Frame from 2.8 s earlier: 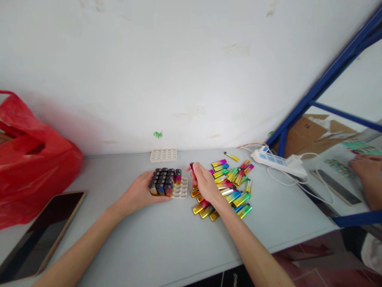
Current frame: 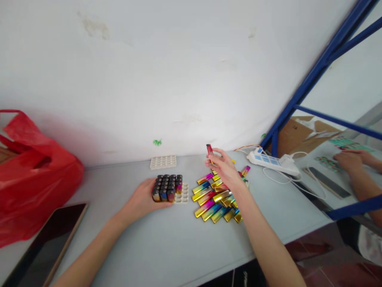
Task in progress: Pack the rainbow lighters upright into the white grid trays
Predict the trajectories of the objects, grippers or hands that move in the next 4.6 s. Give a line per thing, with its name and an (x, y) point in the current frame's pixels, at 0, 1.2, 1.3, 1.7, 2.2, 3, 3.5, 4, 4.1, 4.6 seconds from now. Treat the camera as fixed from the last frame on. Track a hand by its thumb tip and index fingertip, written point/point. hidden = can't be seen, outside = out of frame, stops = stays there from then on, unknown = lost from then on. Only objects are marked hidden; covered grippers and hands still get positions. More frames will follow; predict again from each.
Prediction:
red and gold lighter: (211, 155) (200, 177) (200, 177) (197, 176) (183, 191) (179, 189) stops
pink and gold lighter: (218, 166) (218, 166) (218, 166) (218, 166) (218, 166) (218, 166) (216, 168) (210, 166) (204, 170) (199, 180)
right hand: (209, 156)/(212, 152) (191, 172)/(198, 186) (191, 171)/(199, 186) (190, 174)/(193, 182) (181, 192)/(187, 197) (223, 166)/(219, 162) (219, 170)/(218, 167) (208, 161)/(208, 164) (201, 165)/(201, 170) (190, 176)/(198, 187)

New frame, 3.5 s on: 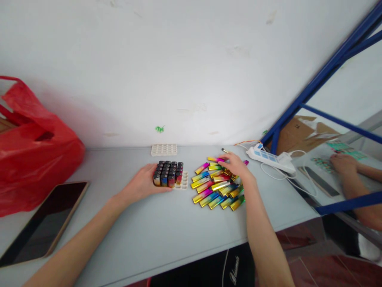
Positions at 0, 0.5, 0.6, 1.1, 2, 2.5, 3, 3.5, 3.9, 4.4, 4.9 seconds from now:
pink and gold lighter: (216, 159) (212, 155) (206, 158) (199, 168) (195, 167) (182, 180) (179, 179) (177, 183) stops
green and gold lighter: hidden hidden hidden hidden hidden hidden hidden hidden (231, 167) (229, 165) (216, 161)
right hand: (218, 161)/(217, 159) (210, 150)/(209, 154) (202, 153)/(202, 159) (191, 164)/(198, 175) (190, 166)/(190, 170) (180, 181)/(182, 184) (175, 184)/(180, 182) (231, 159)/(228, 158) (225, 166)/(230, 161) (226, 162)/(228, 154) (214, 156)/(214, 154)

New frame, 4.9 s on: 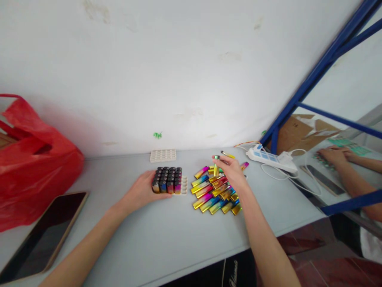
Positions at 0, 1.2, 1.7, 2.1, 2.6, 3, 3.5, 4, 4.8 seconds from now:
green and gold lighter: (215, 165) hidden (188, 175) (185, 176) stops
green and gold lighter: (216, 171) (216, 171) (216, 171) (216, 171) (216, 171) (215, 170) (210, 167) (197, 175) (197, 176)

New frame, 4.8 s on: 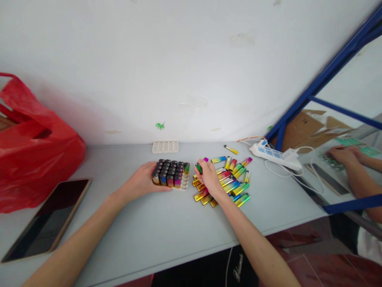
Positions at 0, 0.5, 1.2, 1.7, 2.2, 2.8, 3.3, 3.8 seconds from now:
green and gold lighter: (199, 168) (193, 169) (187, 173) stops
blue and gold lighter: (219, 159) (219, 159) (219, 159) (219, 159) (220, 151) (205, 159) (210, 159) (204, 168)
right hand: (196, 156)/(198, 174) (191, 167)/(192, 171) (186, 172)/(188, 174) (222, 160)/(217, 153) (219, 153)/(220, 150) (204, 156)/(206, 157) (205, 154)/(205, 161) (196, 164)/(203, 175)

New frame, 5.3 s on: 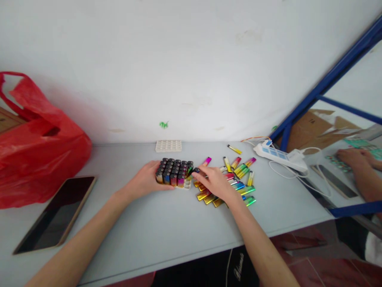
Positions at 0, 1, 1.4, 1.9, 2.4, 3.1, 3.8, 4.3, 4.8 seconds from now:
silver and gold lighter: (227, 163) (224, 160) (220, 155) (207, 165) (207, 167) (197, 174) (188, 177) stops
silver and gold lighter: (235, 149) (235, 149) (235, 149) (235, 149) (235, 149) (235, 149) (235, 149) (232, 146) (210, 158)
right hand: (192, 173)/(198, 180) (223, 158)/(224, 155) (215, 151)/(216, 157) (201, 161)/(208, 174) (199, 163)/(207, 174) (195, 170)/(203, 179) (206, 160)/(208, 168) (230, 146)/(229, 146) (203, 155)/(207, 165)

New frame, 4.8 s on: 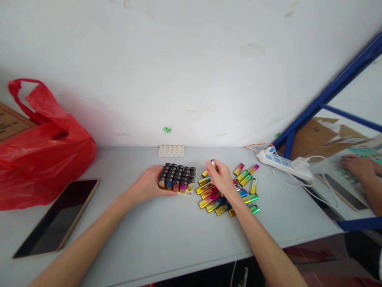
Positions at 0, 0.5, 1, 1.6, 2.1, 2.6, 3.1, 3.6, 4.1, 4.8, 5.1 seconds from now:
white grid tray: (177, 184) (176, 183) (176, 183) (177, 184) (178, 184) (178, 184) (177, 184) (163, 169) (189, 158) (189, 162) (189, 162)
white grid tray: (171, 150) (171, 150) (171, 150) (171, 150) (171, 150) (171, 150) (171, 151) (218, 146) (176, 203) (177, 200) (183, 191)
silver and gold lighter: (213, 164) (210, 169) (212, 168) (194, 189) (196, 187) (193, 186) (200, 159) stops
pink and gold lighter: (207, 171) (207, 171) (207, 171) (207, 171) (207, 171) (207, 171) (207, 171) (207, 171) (207, 171) (207, 166) (218, 153)
left hand: (175, 192)/(172, 174) (175, 192)/(172, 173) (175, 191)/(171, 174) (176, 194)/(172, 176) (177, 195)/(173, 176) (178, 195)/(172, 178) (176, 194)/(170, 177) (165, 176)/(159, 164) (189, 165)/(183, 156) (162, 220)/(161, 197) (171, 205)/(169, 187)
right hand: (206, 161)/(210, 172) (203, 168)/(210, 179) (204, 165)/(207, 173) (193, 192)/(194, 189) (193, 190)/(195, 187) (187, 191)/(203, 193) (176, 157)/(176, 151) (219, 155)/(220, 149) (182, 216)/(182, 203) (210, 169)/(208, 167) (221, 154)/(220, 150)

